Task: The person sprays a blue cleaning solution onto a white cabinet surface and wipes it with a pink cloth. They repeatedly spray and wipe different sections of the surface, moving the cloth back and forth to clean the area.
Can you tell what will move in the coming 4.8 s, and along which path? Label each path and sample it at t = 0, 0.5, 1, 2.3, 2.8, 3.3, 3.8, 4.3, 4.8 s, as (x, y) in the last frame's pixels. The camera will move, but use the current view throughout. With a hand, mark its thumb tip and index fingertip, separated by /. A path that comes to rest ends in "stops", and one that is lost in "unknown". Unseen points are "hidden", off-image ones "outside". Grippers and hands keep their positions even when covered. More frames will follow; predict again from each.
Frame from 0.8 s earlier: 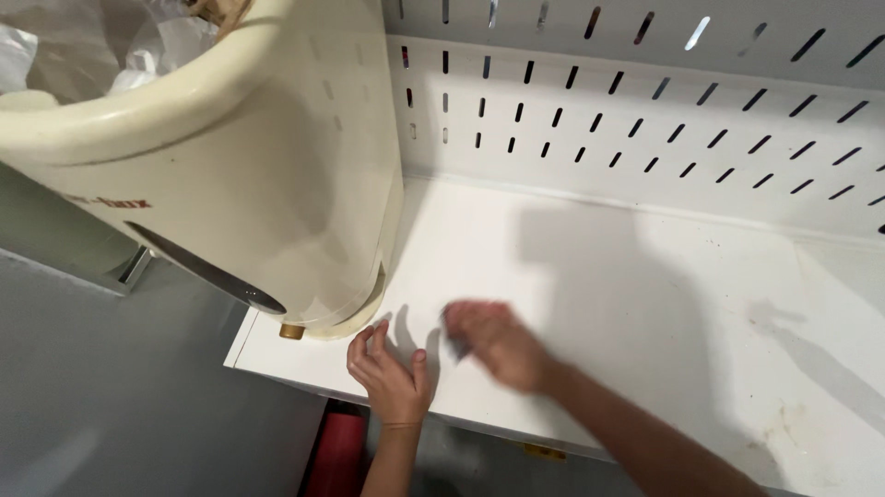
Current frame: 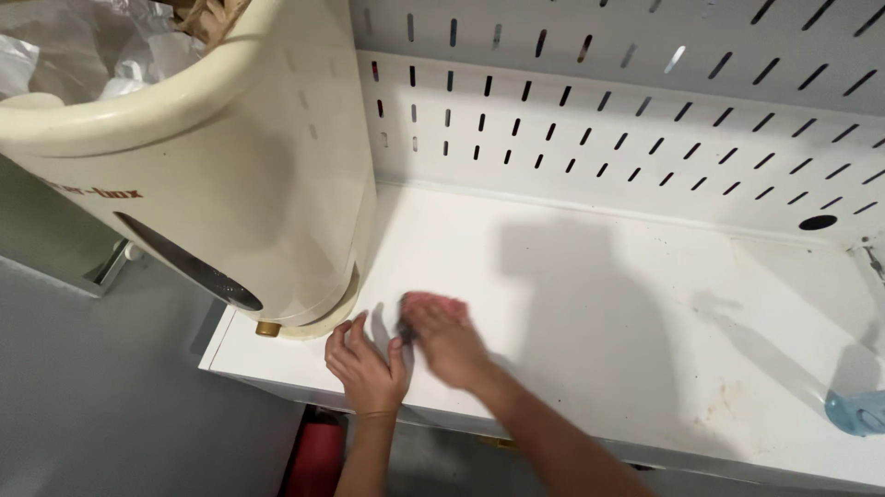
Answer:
pink and gray cloth: (431, 315) (589, 243) (436, 300) (503, 394) (594, 397) (581, 306) (578, 300) (580, 302) (590, 229)
left hand: (396, 334)/(358, 316) (396, 334)/(356, 315) (385, 334)/(349, 315) (452, 361)/(436, 339) (601, 437)/(586, 380) (619, 333)/(583, 288) (604, 331)/(590, 290) (592, 330)/(590, 291) (602, 245)/(601, 218)
right hand: (418, 333)/(408, 311) (566, 254)/(583, 227) (421, 329)/(413, 302) (477, 428)/(478, 382) (621, 401)/(617, 375) (728, 396)/(720, 375) (717, 384)/(705, 369) (680, 347)/(671, 334) (722, 377)/(710, 361)

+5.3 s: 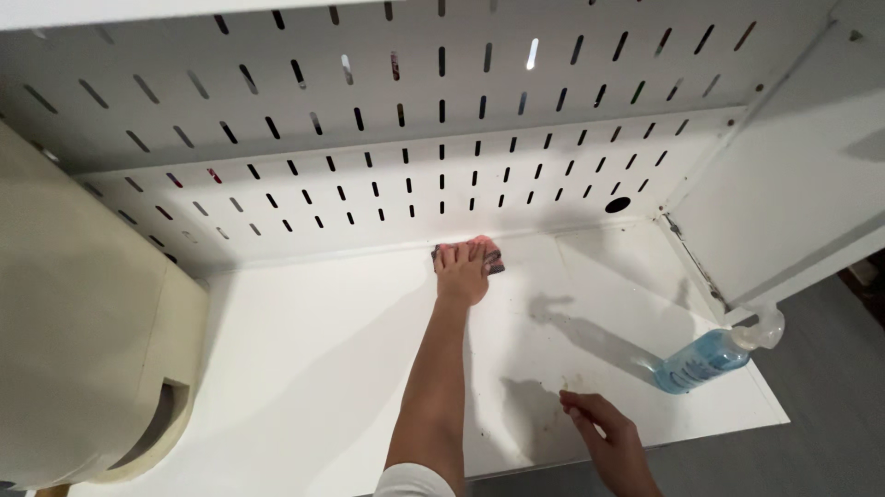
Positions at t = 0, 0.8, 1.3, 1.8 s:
pink and gray cloth: (469, 257) (482, 344) (470, 405) (451, 341)
left hand: (486, 267)/(480, 243) (507, 365)/(496, 333) (419, 421)/(425, 399) (371, 436)/(355, 417)
right hand: (573, 412)/(564, 397) (539, 400)/(529, 368) (468, 435)/(449, 404) (455, 362)/(429, 342)

